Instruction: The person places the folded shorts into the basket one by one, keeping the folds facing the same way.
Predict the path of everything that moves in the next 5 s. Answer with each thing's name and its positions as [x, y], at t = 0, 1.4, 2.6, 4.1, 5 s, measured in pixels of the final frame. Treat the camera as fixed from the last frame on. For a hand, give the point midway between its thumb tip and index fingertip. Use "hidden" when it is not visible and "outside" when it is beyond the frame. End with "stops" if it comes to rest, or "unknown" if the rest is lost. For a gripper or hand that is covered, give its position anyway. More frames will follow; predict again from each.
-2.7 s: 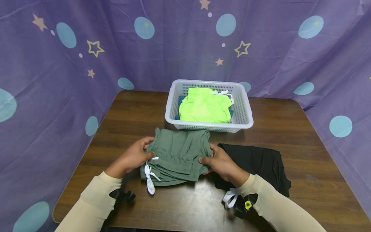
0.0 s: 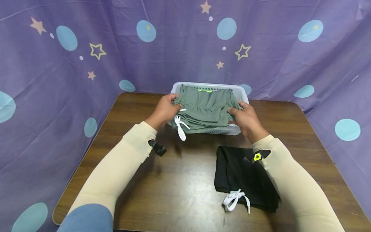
folded olive green shorts: [205, 108] [206, 103] [213, 103] stops
folded black shorts: [246, 177] [246, 177] [246, 177] [251, 176] [233, 169]
left hand: [176, 101] [182, 105] [185, 114] [204, 165] [200, 164]
right hand: [225, 105] [226, 105] [251, 109] [271, 172] [250, 166]

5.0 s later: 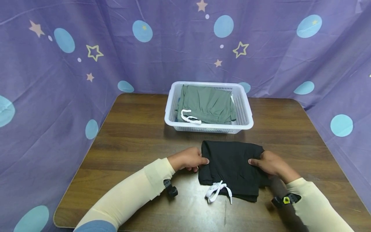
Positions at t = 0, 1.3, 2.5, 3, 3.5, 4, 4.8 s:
folded black shorts: [232, 169] [204, 159] [208, 154] [209, 136] [207, 121] [206, 109] [205, 103]
left hand: [200, 164] [180, 152] [179, 143] [179, 129] [178, 115] [178, 103] [178, 99]
right hand: [250, 165] [220, 158] [227, 152] [231, 135] [225, 120] [223, 106] [223, 103]

